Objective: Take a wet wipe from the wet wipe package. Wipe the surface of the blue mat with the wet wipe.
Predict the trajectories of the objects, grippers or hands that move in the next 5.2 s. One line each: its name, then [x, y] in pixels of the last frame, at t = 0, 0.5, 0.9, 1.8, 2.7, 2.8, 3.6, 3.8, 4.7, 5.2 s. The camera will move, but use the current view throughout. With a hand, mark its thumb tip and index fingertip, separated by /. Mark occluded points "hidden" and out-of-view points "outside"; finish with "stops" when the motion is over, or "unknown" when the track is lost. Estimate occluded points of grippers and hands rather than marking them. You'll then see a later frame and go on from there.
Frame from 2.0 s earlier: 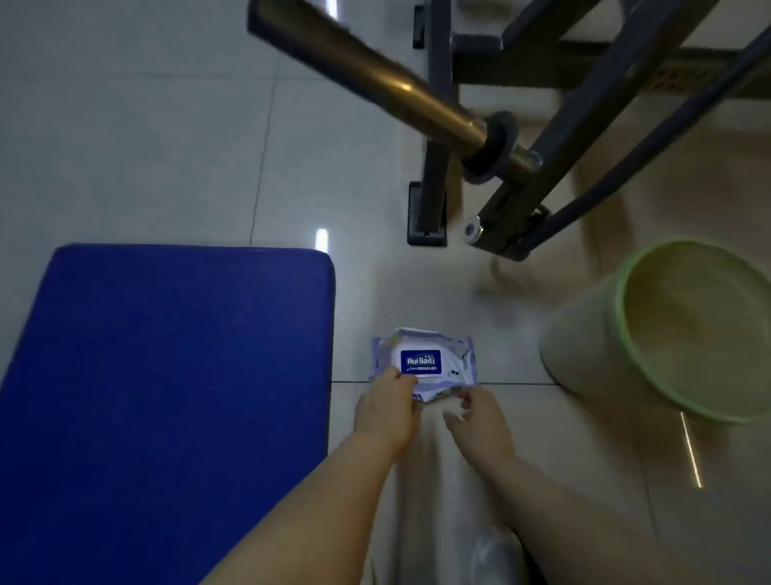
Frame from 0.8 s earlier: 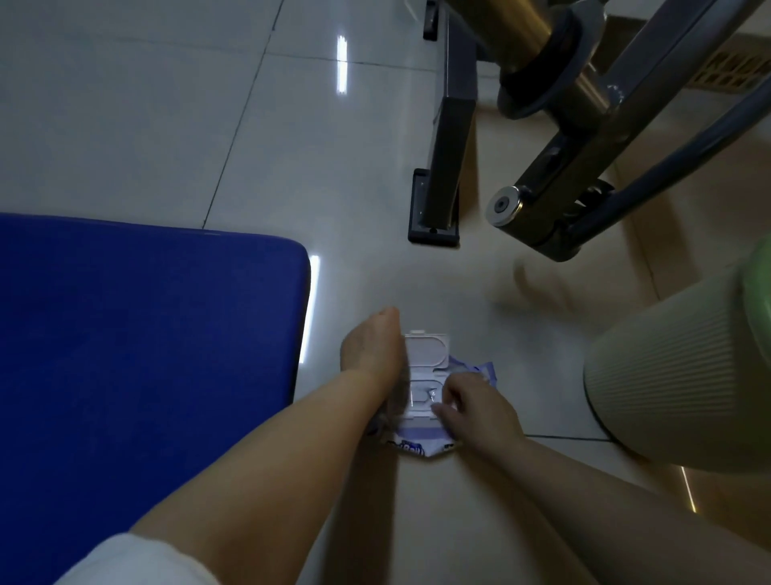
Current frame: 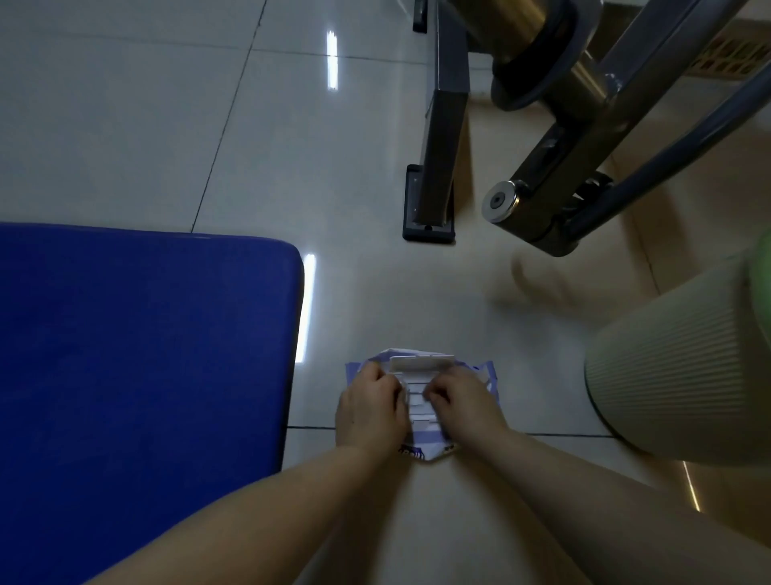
white wet wipe: hidden hidden hidden hidden [415, 393] [418, 392] [427, 302] [412, 293] hidden hidden
left hand: [404, 385]/[399, 394] [398, 387]/[398, 398] [398, 385]/[399, 400] [397, 384]/[400, 400] [397, 381]/[398, 400] [397, 384]/[400, 400] [423, 436]/[429, 392] [422, 418]/[413, 376] unknown
right hand: [433, 384]/[429, 393] [418, 413]/[420, 399] [420, 393]/[420, 383] [415, 385]/[418, 375] [431, 394]/[424, 387] [437, 383]/[434, 382] [450, 283]/[433, 283] [442, 268]/[409, 278] unknown

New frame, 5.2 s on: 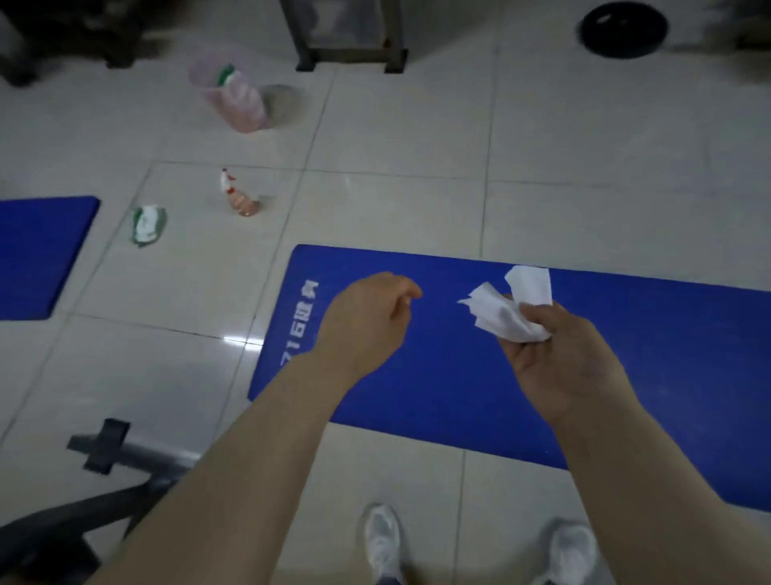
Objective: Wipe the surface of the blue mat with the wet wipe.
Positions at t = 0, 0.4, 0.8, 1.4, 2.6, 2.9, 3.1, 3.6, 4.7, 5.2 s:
white wet wipe: [513, 308] [339, 263] [307, 294] [309, 297] [334, 254] [301, 250] [318, 249] [301, 248] [315, 266] [339, 276]
left hand: [398, 294]/[413, 291] [263, 268]/[277, 267] [244, 291]/[253, 295] [283, 293]/[289, 292] [295, 285]/[299, 279] [295, 285]/[300, 278] [295, 285]/[300, 279] [296, 285]/[300, 279] [291, 298]/[289, 287] [289, 297]/[290, 292]
right hand: [515, 305]/[505, 290] [346, 260]/[346, 248] [311, 289]/[315, 283] [311, 297]/[314, 288] [321, 255]/[327, 243] [299, 260]/[288, 244] [321, 259]/[313, 241] [305, 260]/[292, 244] [311, 279]/[309, 259] [335, 294]/[332, 272]

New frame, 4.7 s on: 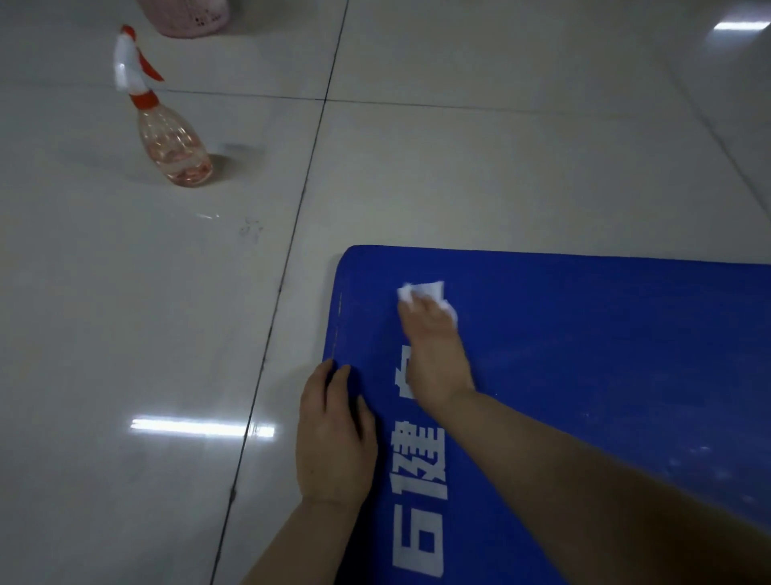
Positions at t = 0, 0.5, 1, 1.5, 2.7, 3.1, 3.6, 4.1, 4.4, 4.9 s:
white wet wipe: [426, 299] [503, 325] [488, 342] [428, 366] [428, 392] [347, 423] [481, 404] [387, 443] [346, 445] [381, 445]
left hand: [358, 404]/[348, 371] [351, 402]/[353, 386] [348, 397]/[351, 380] [297, 408]/[307, 378] [307, 420]/[326, 400] [302, 421]/[323, 401] [301, 424]/[324, 406] [302, 421]/[323, 400] [302, 419]/[325, 398] [297, 429]/[322, 410]
right hand: [414, 338]/[410, 281] [490, 381]/[481, 314] [480, 390]/[471, 322] [424, 409]/[412, 358] [423, 463]/[411, 390] [320, 471]/[297, 437] [486, 471]/[457, 397] [408, 508]/[389, 480] [325, 516]/[305, 455] [340, 499]/[345, 436]

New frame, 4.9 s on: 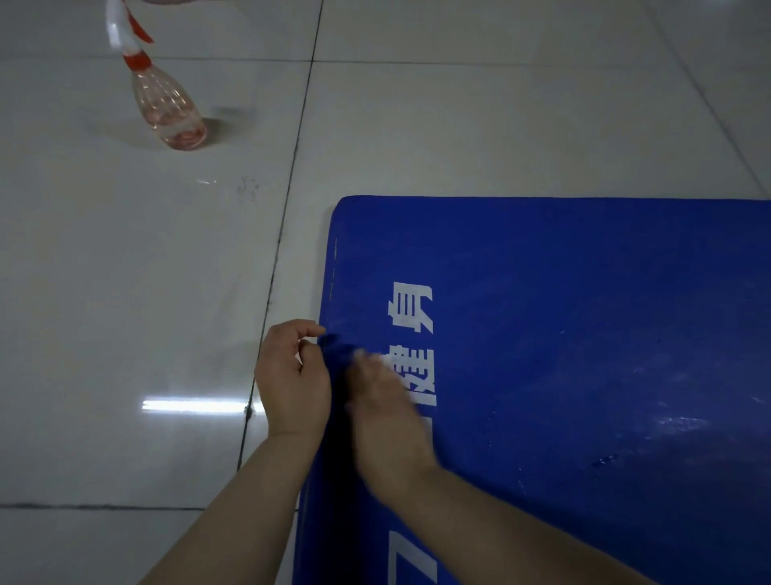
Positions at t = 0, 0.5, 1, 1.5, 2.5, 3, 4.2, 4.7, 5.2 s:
white wet wipe: [378, 365] [494, 384] [436, 395] [326, 413] [447, 439] [318, 474] [463, 577] outside outside
left hand: [302, 346]/[324, 326] [316, 363]/[338, 345] [292, 378]/[311, 361] [302, 380]/[323, 363] [302, 391]/[325, 370] [312, 381]/[333, 368] [297, 478]/[323, 462] [293, 490]/[318, 469] [308, 439]/[333, 427]
right hand: [344, 411]/[346, 358] [493, 464]/[480, 386] [459, 498]/[423, 413] [321, 466]/[292, 411] [482, 531]/[434, 447] [315, 538]/[285, 489] outside outside outside

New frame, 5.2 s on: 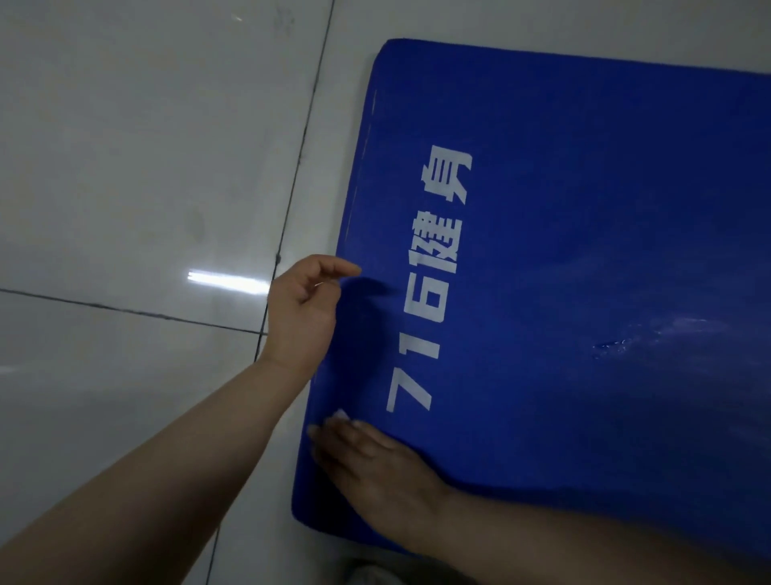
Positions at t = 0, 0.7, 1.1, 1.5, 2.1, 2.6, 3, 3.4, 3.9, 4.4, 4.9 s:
white wet wipe: [340, 419] [428, 501] [372, 487] [423, 504] [434, 487] [485, 479] [566, 478] [563, 439] [563, 395] [550, 344] [528, 313]
left hand: [331, 280]/[354, 269] [343, 328]/[369, 317] [369, 310]/[400, 303] [386, 308]/[419, 303] [396, 319]/[415, 299] [428, 323]/[430, 284] [428, 321]/[431, 283] [428, 321]/[431, 282] [427, 321]/[430, 281] [428, 323]/[432, 282] [420, 319]/[430, 306]
right hand: [342, 475]/[314, 447] [465, 559]/[415, 527] [401, 541]/[364, 521] [454, 561]/[412, 535] [457, 538]/[423, 524] [479, 527]/[450, 489] [543, 501]/[537, 453] [545, 457]/[544, 416] [539, 415]/[550, 376] [526, 379]/[541, 332] [507, 367]/[513, 303]

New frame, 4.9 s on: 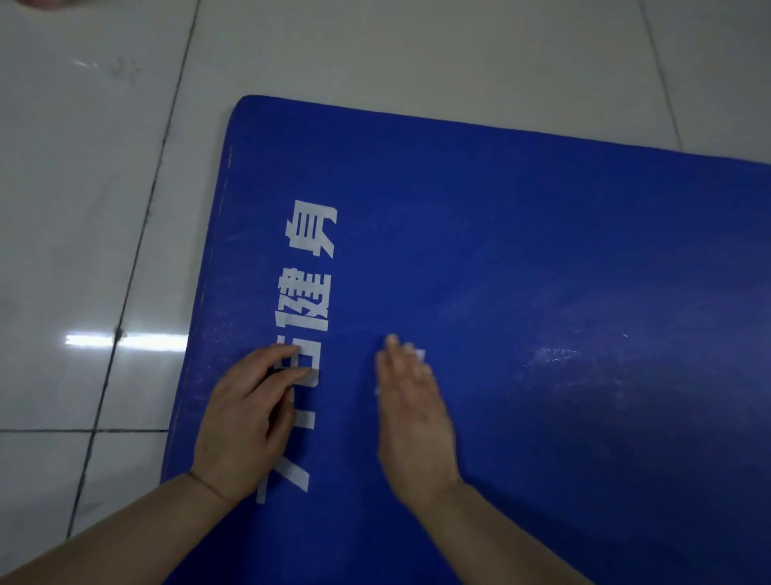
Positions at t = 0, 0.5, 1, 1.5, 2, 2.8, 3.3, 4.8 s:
white wet wipe: [408, 361] [385, 344] [411, 335] [431, 322] [362, 336] [426, 276] [368, 277] [471, 227]
left hand: [289, 386]/[304, 369] [288, 392]/[304, 372] [289, 394]/[306, 373] [288, 396]/[305, 373] [312, 342]/[323, 323] [315, 344]/[329, 320] [314, 342]/[329, 319] [318, 348]/[334, 317]
right hand: [395, 420]/[392, 353] [367, 405]/[359, 339] [391, 394]/[386, 332] [396, 361]/[404, 319] [351, 362]/[363, 318] [427, 303]/[430, 257] [369, 315]/[375, 263] [465, 236]/[481, 209]

